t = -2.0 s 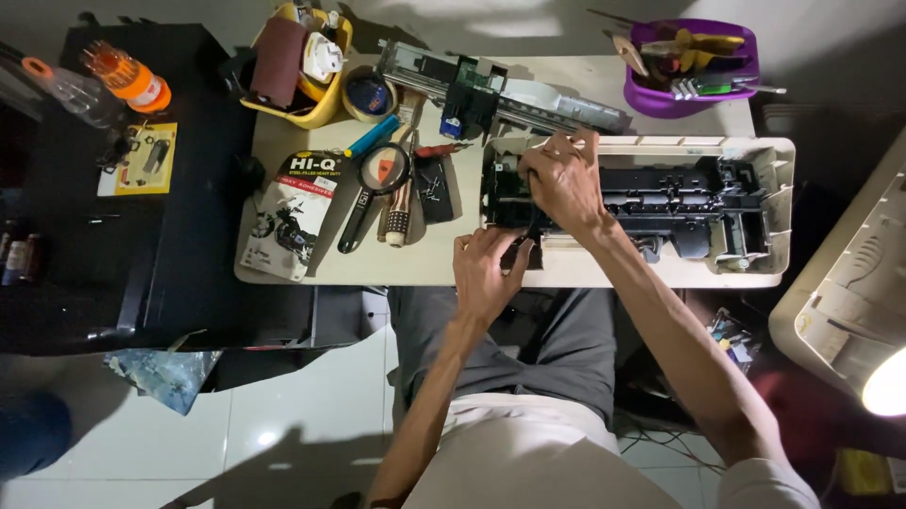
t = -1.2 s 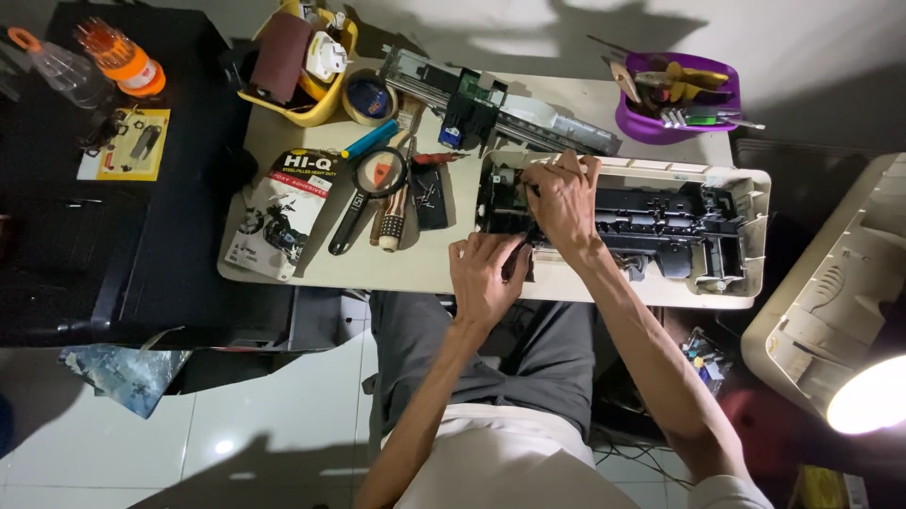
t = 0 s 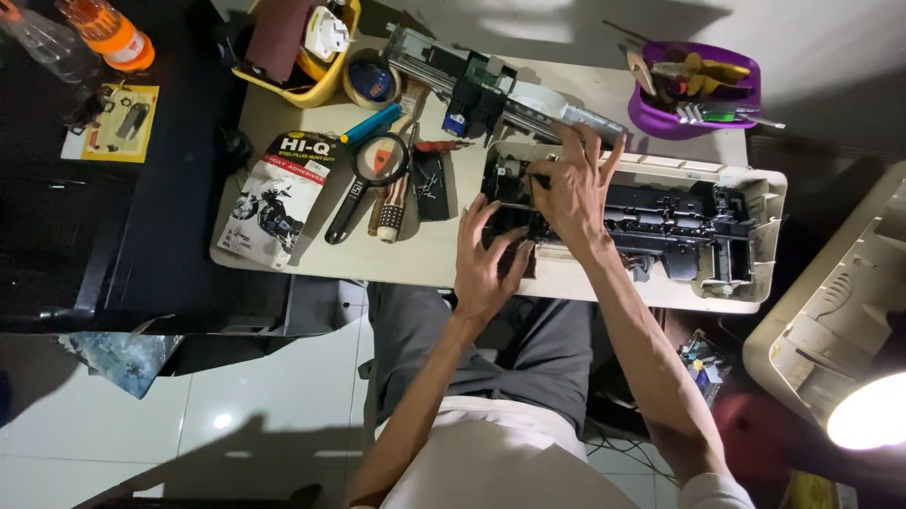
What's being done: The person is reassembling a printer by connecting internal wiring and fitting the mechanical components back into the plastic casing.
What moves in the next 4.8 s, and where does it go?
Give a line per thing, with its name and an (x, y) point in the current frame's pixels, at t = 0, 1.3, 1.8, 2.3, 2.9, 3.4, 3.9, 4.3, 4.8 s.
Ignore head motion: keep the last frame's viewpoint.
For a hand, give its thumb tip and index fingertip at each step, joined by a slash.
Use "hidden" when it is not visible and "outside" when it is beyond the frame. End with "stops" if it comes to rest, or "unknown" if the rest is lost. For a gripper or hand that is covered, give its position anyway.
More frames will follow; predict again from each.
left hand: (529, 241)/(524, 231) (525, 241)/(521, 230) (525, 250)/(523, 232) (528, 185)/(527, 181) (529, 189)/(522, 192) (529, 190)/(519, 192) (503, 184)/(503, 160) (489, 191)/(484, 157) (497, 195)/(493, 164)
right hand: (527, 179)/(532, 174) (532, 178)/(531, 176) (532, 173)/(531, 173) (540, 179)/(541, 172) (542, 188)/(537, 184) (539, 186)/(537, 182) (536, 172)/(537, 169) (534, 167)/(539, 171) (544, 169)/(543, 163)

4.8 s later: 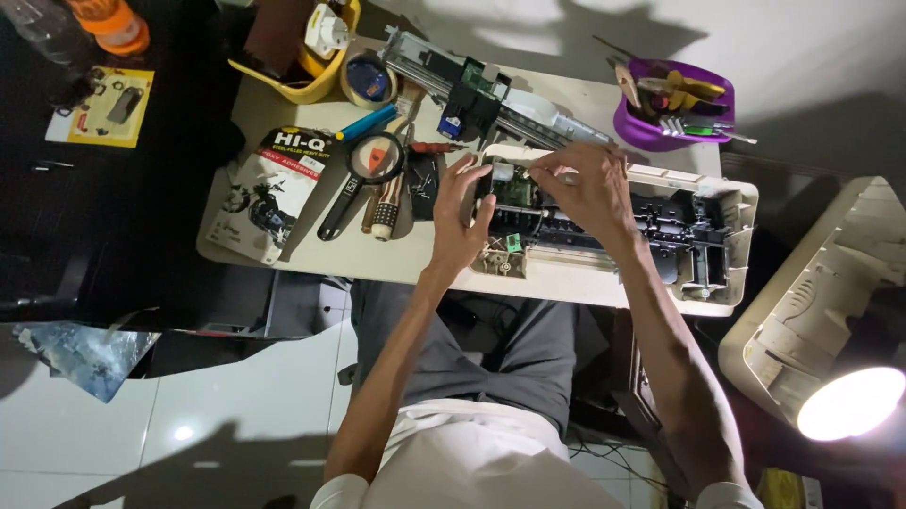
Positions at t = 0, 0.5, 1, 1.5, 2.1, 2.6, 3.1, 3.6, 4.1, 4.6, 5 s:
right hand: (539, 171)/(538, 165) (523, 174)/(527, 175) (519, 175)/(525, 176) (521, 176)/(525, 177) (521, 178)/(525, 177) (521, 178)/(523, 177) (524, 177)/(526, 178) (521, 176)/(522, 175) stops

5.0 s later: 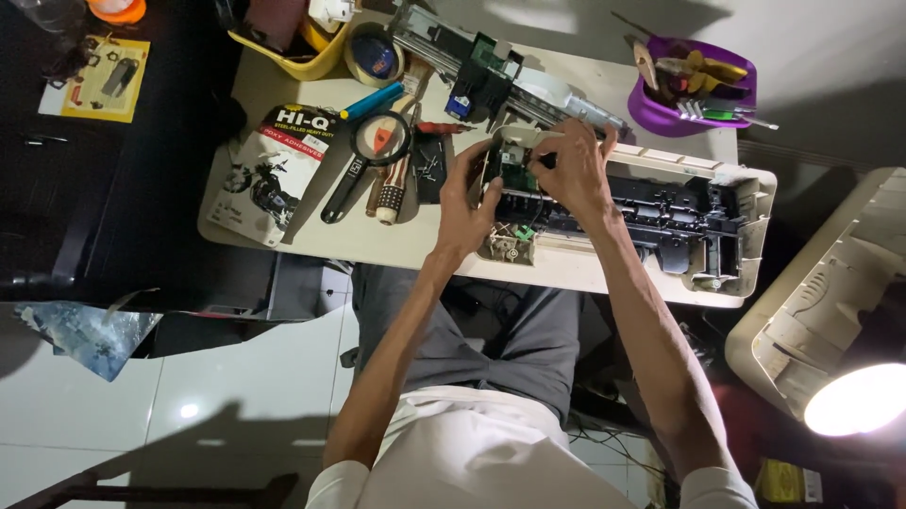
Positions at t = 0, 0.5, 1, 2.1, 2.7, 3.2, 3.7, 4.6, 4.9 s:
left hand: (499, 174)/(491, 136) (488, 168)/(491, 136) (493, 169)/(494, 134) (458, 171)/(459, 131) (498, 165)/(497, 134) (494, 168)/(490, 134) (492, 172)/(486, 138) (495, 169)/(494, 134) (493, 169)/(494, 134)
right hand: (532, 161)/(534, 156) (531, 154)/(534, 152) (528, 151)/(540, 152) (537, 145)/(540, 151) (527, 148)/(536, 155) (519, 144)/(537, 160) (521, 146)/(536, 158) (535, 154)/(531, 159) (541, 149)/(541, 162)

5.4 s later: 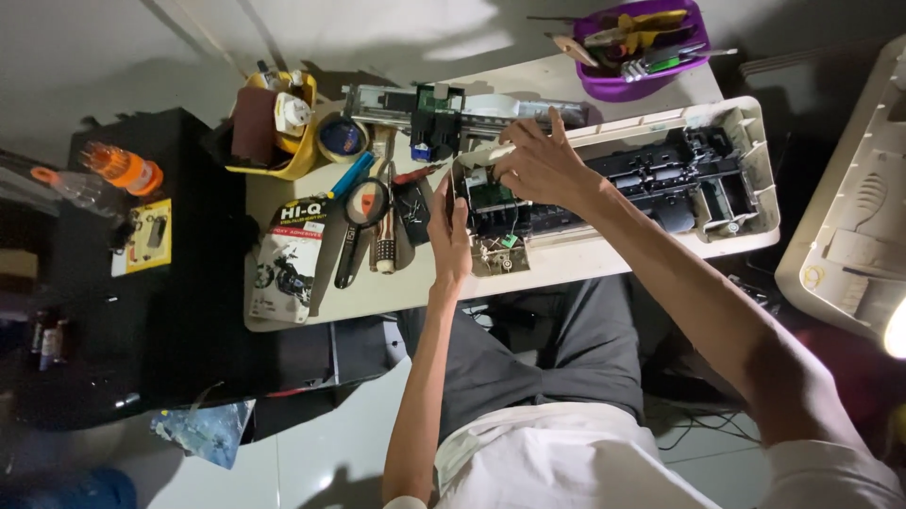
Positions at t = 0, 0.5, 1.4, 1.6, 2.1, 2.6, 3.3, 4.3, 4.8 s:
small green circuit board with wire: (508, 240) (504, 236) (506, 242) (507, 242) (509, 239) (506, 190) (482, 190) (478, 196) (484, 188)
left hand: (459, 197)/(447, 172) (456, 201)/(446, 176) (457, 196)/(450, 167) (458, 197)/(452, 170) (444, 195)/(451, 168) (448, 194)/(448, 169) (468, 201)/(469, 187) (479, 204)/(474, 183) (468, 200)/(467, 179)
right hand: (498, 170)/(510, 169) (500, 169)/(497, 174) (498, 165)/(508, 170) (497, 168)/(507, 170) (526, 239)/(506, 227) (508, 194)/(505, 176) (495, 194)/(493, 177) (494, 203)/(497, 195) (504, 190)/(502, 184)

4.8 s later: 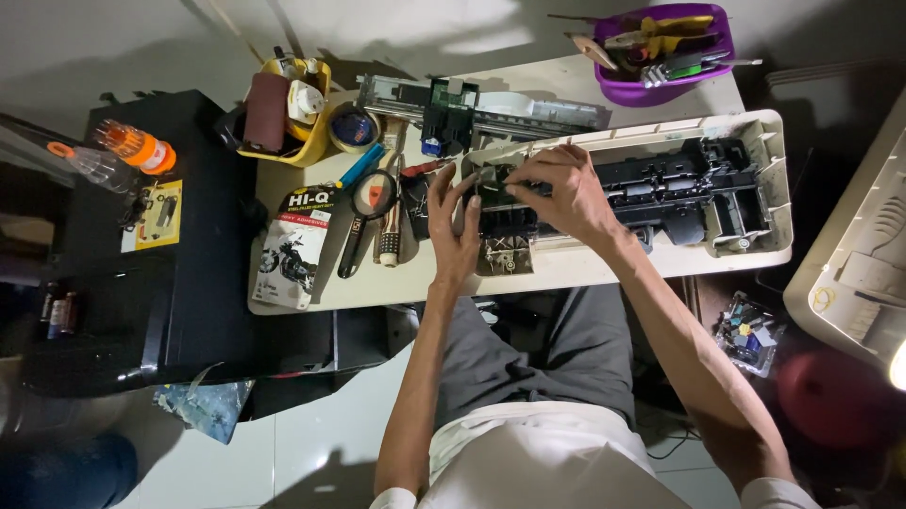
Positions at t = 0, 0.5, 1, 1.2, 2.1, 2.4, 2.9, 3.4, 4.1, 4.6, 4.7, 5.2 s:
small green circuit board with wire: (493, 187) (499, 187) (498, 185) (496, 182) (509, 175) (508, 191) (509, 199) (504, 217) (501, 215) (496, 213) (487, 212) (467, 205)
left hand: (475, 197)/(476, 176) (476, 198)/(479, 180) (455, 199)/(463, 181) (436, 201)/(447, 175) (448, 200)/(472, 199) (436, 201)/(461, 192) (434, 202)/(461, 191) (445, 199)/(466, 193) (496, 218)/(492, 210) (497, 216)/(497, 213) (490, 214)/(489, 211) (470, 208)/(468, 196)
right hand: (512, 189)/(510, 183) (507, 184)/(501, 175) (506, 185)/(500, 180) (505, 185)/(500, 180) (522, 181)/(518, 171) (521, 189)/(511, 182) (518, 204)/(513, 201) (514, 208)/(510, 208) (515, 209)/(510, 203) (513, 206)/(510, 204) (521, 205)/(518, 199) (575, 247)/(567, 262)

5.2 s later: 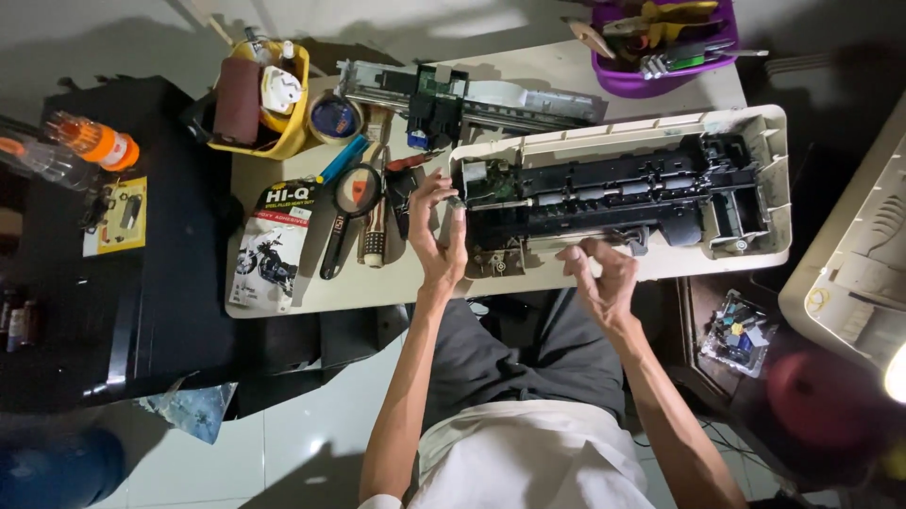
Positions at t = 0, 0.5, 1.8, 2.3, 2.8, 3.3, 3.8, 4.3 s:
small green circuit board with wire: (456, 202) (446, 199) (484, 215) (475, 204) (475, 205) (476, 207) (499, 241) (510, 243)
left hand: (458, 205)/(457, 193) (449, 204)/(447, 192) (489, 219)/(483, 208) (477, 209)/(477, 195) (479, 210)/(478, 195) (482, 214)/(479, 198) (511, 247)/(497, 234) (520, 248)/(503, 237)
right hand: (569, 245)/(561, 261) (543, 254)/(559, 281) stops

